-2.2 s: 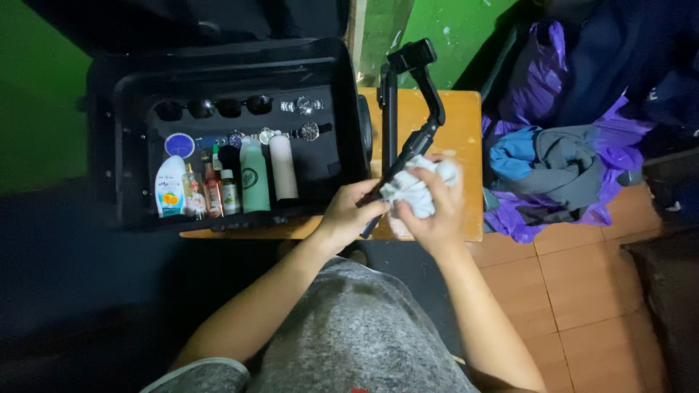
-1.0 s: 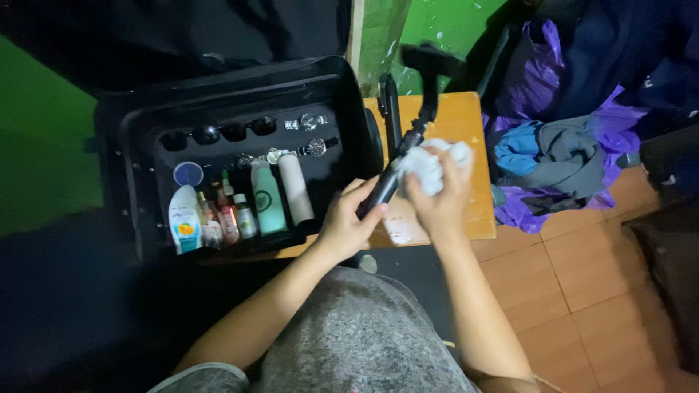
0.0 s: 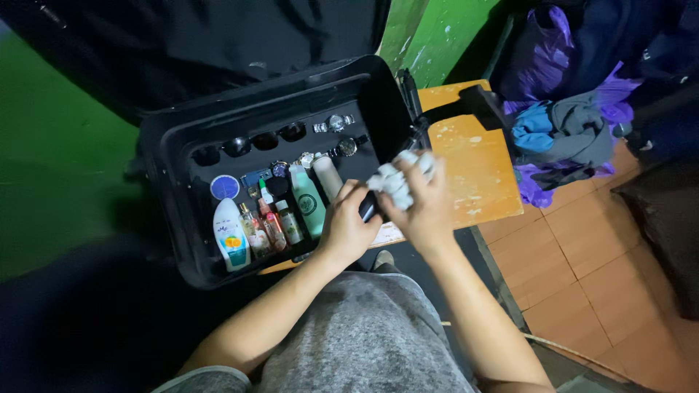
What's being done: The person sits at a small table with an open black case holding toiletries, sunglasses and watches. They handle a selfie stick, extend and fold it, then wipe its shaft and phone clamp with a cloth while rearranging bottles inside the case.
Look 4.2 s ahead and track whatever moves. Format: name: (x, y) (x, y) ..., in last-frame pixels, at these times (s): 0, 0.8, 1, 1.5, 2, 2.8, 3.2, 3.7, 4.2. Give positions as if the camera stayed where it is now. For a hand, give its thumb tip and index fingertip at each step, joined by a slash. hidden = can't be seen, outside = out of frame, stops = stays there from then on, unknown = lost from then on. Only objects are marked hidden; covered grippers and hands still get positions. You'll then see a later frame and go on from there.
black folding phone gimbal with clamp: (413, 144) (413, 149) (405, 150) (423, 150) (457, 139) (485, 153) (475, 155) (468, 142) (424, 137)
crumpled white cloth: (400, 180) (436, 166) (442, 159) (442, 180) (452, 196) (581, 139) (555, 135) (493, 163) (467, 176)
left hand: (378, 211)/(376, 182) (388, 214)/(395, 194) (387, 219)/(388, 214) (382, 191)/(395, 209) (419, 195)/(421, 170) (456, 209)/(448, 180) (449, 209)/(443, 182) (446, 200)/(437, 173) (401, 194)/(389, 167)
right hand: (388, 191)/(403, 160) (417, 177)/(434, 155) (420, 170)/(439, 145) (421, 189)/(438, 157) (434, 208)/(454, 177) (537, 142)/(571, 122) (528, 147)/(553, 119) (461, 185)/(479, 151) (446, 184)/(461, 161)

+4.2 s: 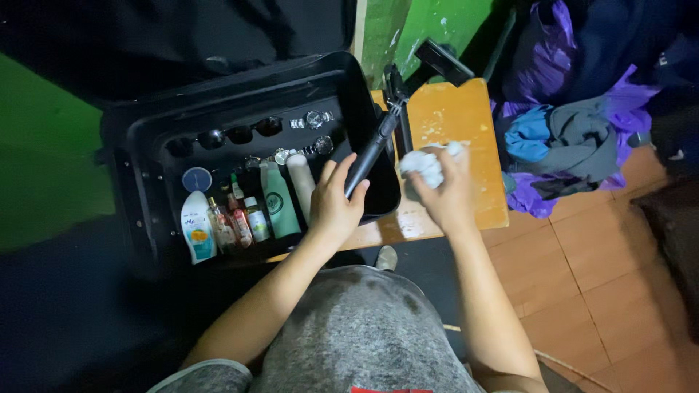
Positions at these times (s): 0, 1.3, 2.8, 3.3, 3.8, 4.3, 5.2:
black folding phone gimbal with clamp: (387, 126) (371, 138) (245, 129) (296, 131) (371, 146) (378, 146) (316, 138)
crumpled white cloth: (428, 165) (461, 176) stops
left hand: (365, 184)/(353, 156) (364, 191)/(352, 165) (263, 155)/(293, 164) (333, 173)/(333, 159) (371, 186)/(371, 155) (375, 178)/(362, 149) (343, 170)/(336, 149)
right hand: (412, 175)/(427, 151) (445, 53)/(425, 37) (304, 167)/(283, 138) (360, 155)/(371, 102) (420, 121)/(447, 60) (405, 91)/(409, 63) (336, 131)/(342, 109)

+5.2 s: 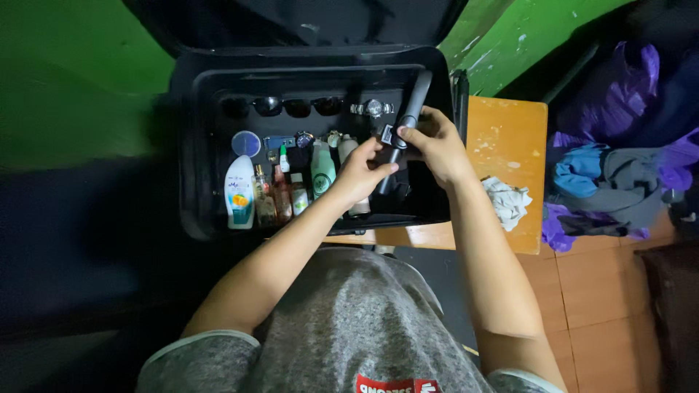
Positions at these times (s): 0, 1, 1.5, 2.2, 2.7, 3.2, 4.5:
black folding phone gimbal with clamp: (403, 131) (364, 153) (366, 158) (404, 152) stops
long black selfie stick: (461, 111) (461, 111) (461, 111) (453, 113) (469, 117) (478, 97) (445, 153)
crumpled white cloth: (506, 203) (506, 203) (506, 203) (506, 203) (506, 203) (506, 203) (490, 179)
left hand: (396, 168)/(392, 146) (340, 149)/(328, 121) (350, 145)/(338, 117) (438, 137)/(404, 97) (443, 135)/(407, 97) (483, 147)/(478, 135) (438, 198)/(437, 163)
right hand: (403, 128)/(411, 108) (373, 165)/(379, 151) (374, 156)/(383, 132) (441, 154)/(466, 138) (465, 152)/(459, 150) (460, 176)/(470, 149) (481, 185)/(511, 173)

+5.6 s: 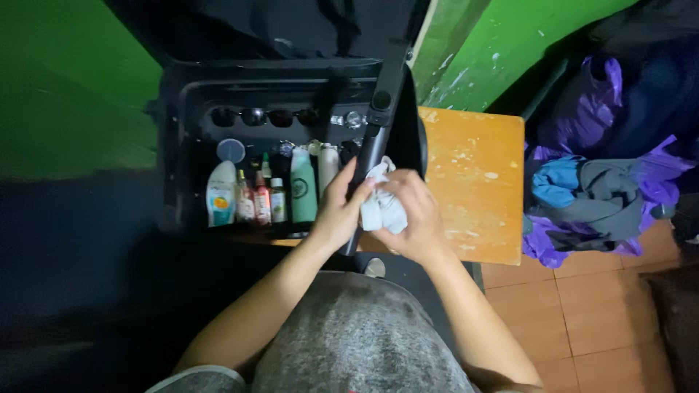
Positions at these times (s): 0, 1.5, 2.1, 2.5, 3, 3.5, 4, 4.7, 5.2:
long black selfie stick: (372, 147) (416, 160) (408, 156) (394, 155) (393, 150) (414, 151) (434, 162) (429, 150) (404, 147)
crumpled white cloth: (382, 201) (451, 166) (404, 197) (389, 201) (385, 201) (398, 189) (434, 189) (426, 196) (401, 194)
left hand: (372, 178)/(366, 155) (390, 186)/(404, 176) (390, 181)/(403, 174) (374, 175)/(388, 173) (377, 187)/(379, 159) (383, 179)/(399, 172) (404, 190)/(421, 179) (411, 184)/(418, 170) (370, 169)/(392, 165)
right hand: (369, 223)/(379, 183) (423, 189)/(457, 150) (390, 228)/(406, 184) (380, 226)/(388, 184) (380, 194)/(394, 162) (365, 212)/(393, 170) (420, 188)/(436, 173) (396, 207)/(418, 169) (387, 198)/(398, 177)

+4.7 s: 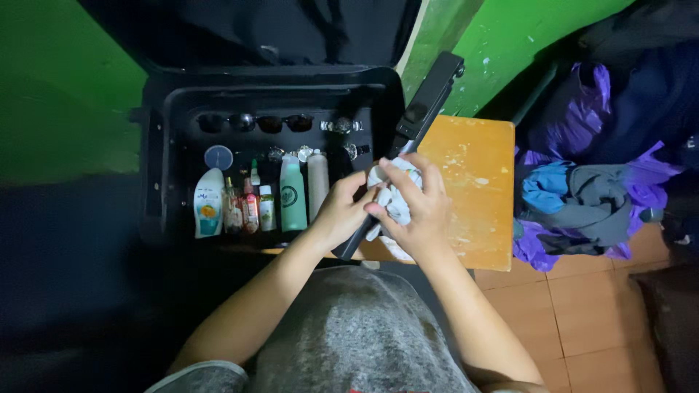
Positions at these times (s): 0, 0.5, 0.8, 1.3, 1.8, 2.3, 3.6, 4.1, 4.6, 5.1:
long black selfie stick: (400, 153) (376, 151) (373, 153) (379, 170) (403, 161) (393, 162) (371, 167) (393, 179) (411, 195) (408, 200)
crumpled white cloth: (393, 196) (371, 196) (359, 192) (399, 180) (407, 181) (401, 190) (360, 192) (426, 192) (474, 183) (425, 201)
left hand: (383, 186)/(390, 173) (343, 172)/(366, 168) (346, 181)/(360, 172) (347, 194)/(357, 170) (376, 205)/(369, 172) (361, 170)/(390, 181) (344, 203)/(354, 170) (366, 219)/(373, 178) (379, 232)/(381, 196) (379, 237)/(379, 203)
right hand: (366, 208)/(385, 171) (359, 200)/(367, 179) (350, 209)/(346, 169) (394, 191)/(412, 159) (406, 198)/(410, 159) (388, 209)/(395, 177) (357, 185)/(368, 169) (411, 185)/(427, 172) (451, 179)/(469, 167) (416, 212)/(426, 185)

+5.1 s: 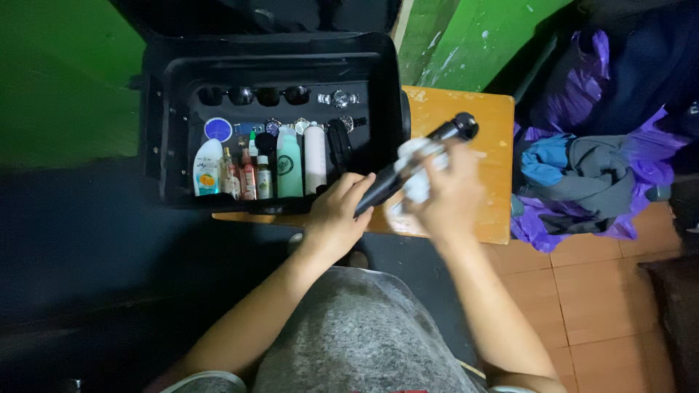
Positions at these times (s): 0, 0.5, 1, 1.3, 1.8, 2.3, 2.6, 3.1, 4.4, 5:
long black selfie stick: (401, 172) (399, 170) (397, 157) (387, 158) (393, 156) (409, 150) (406, 168) (375, 162) (318, 114) (338, 131)
crumpled white cloth: (417, 172) (439, 169) (368, 174) (365, 166) (381, 164) (376, 176) (402, 172) (373, 182) (302, 143) (308, 151)
left hand: (371, 210)/(371, 175) (369, 210)/(367, 174) (361, 216)/(353, 186) (347, 205)/(353, 142) (349, 202)/(357, 171) (365, 206)/(368, 161) (373, 211)/(356, 158) (350, 175)/(363, 177) (296, 143)/(305, 130) (311, 160)/(318, 134)
right hand: (409, 184)/(418, 155) (422, 166)/(435, 153) (359, 183)/(365, 159) (347, 190)/(362, 149) (342, 192)/(360, 151) (366, 217)/(361, 159) (399, 196)/(393, 154) (374, 199)/(370, 161) (273, 170)/(305, 114) (286, 170)/(295, 126)

